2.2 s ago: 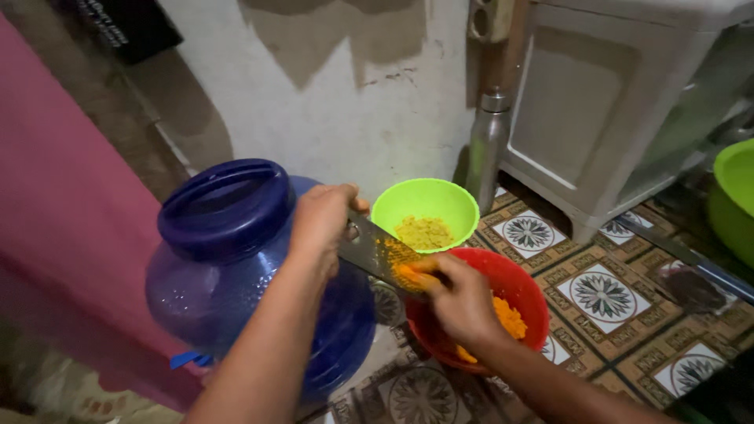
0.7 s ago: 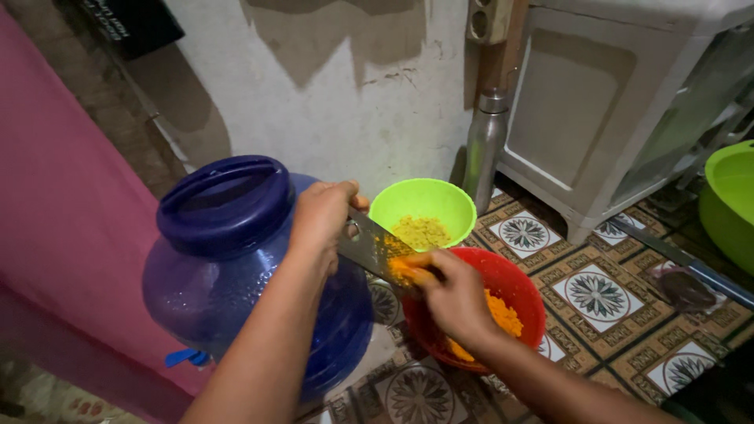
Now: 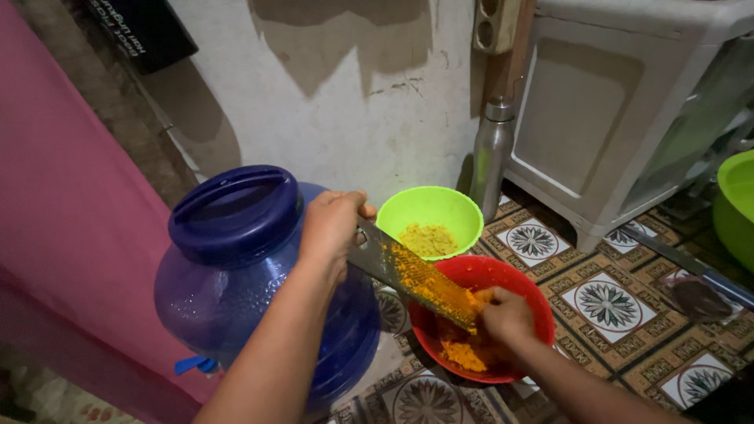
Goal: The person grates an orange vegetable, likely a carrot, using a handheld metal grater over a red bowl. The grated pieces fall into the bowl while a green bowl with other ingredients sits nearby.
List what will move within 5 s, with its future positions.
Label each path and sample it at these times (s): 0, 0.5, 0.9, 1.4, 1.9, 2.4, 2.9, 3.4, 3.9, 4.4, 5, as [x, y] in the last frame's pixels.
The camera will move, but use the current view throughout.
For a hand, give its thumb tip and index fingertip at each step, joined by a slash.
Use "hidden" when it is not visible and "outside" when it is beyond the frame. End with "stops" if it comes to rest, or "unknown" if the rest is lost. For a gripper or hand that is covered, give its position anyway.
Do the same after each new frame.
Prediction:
orange root vegetable piece: [481, 300] [458, 283] [431, 269] [459, 289] [460, 294] [459, 285] [458, 286] [458, 282] [447, 275] [450, 271] [476, 297]
right hand: [467, 295]/[473, 296] [457, 282]/[454, 280] [427, 272]/[426, 268] [462, 292]/[459, 281] [465, 305]/[461, 290] [449, 288]/[453, 286] [452, 287]/[453, 283] [454, 283]/[456, 278] [443, 276]/[449, 278] [443, 271]/[446, 273] [464, 290]/[470, 290]

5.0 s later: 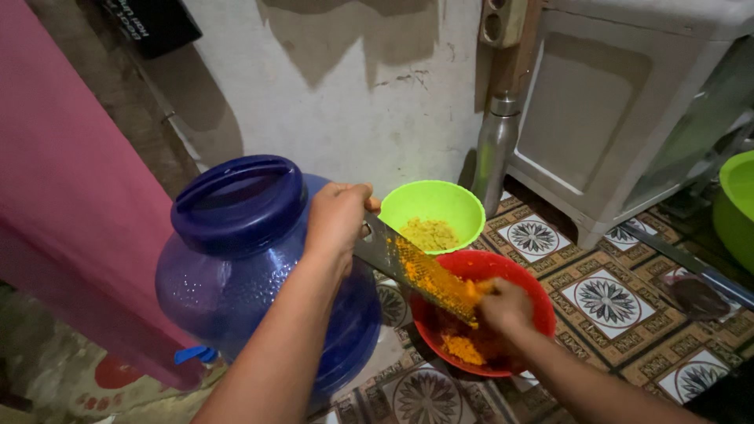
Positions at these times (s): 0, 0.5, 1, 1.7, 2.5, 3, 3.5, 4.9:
orange root vegetable piece: [476, 292] [486, 304] [487, 300] [441, 278] [464, 283] [448, 276] [445, 276] [479, 295]
right hand: [463, 285]/[469, 285] [471, 303]/[477, 301] [477, 302]/[477, 297] [439, 280]/[442, 279] [459, 282]/[464, 280] [448, 279]/[451, 276] [448, 281]/[451, 275] [466, 289]/[470, 290]

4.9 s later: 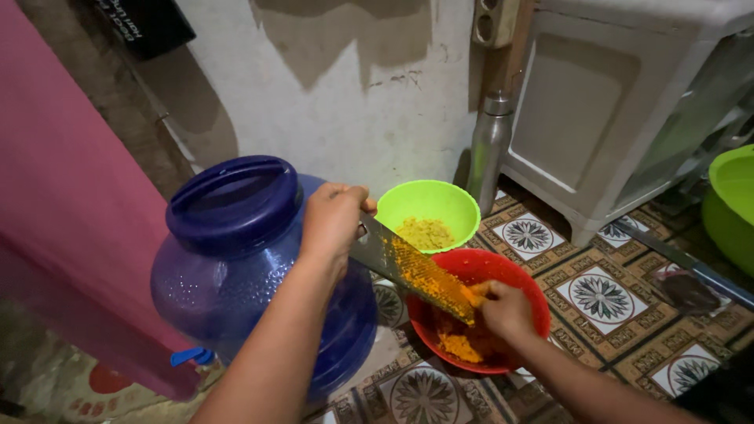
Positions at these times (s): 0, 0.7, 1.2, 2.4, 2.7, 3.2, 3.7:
orange root vegetable piece: [475, 294] [427, 268] [429, 275] [446, 278] [469, 291] stops
right hand: [462, 289]/[466, 289] [430, 272]/[430, 267] [435, 277]/[434, 274] [445, 280]/[445, 277] [478, 295]/[470, 284] [467, 290]/[457, 273] [466, 291]/[458, 278]

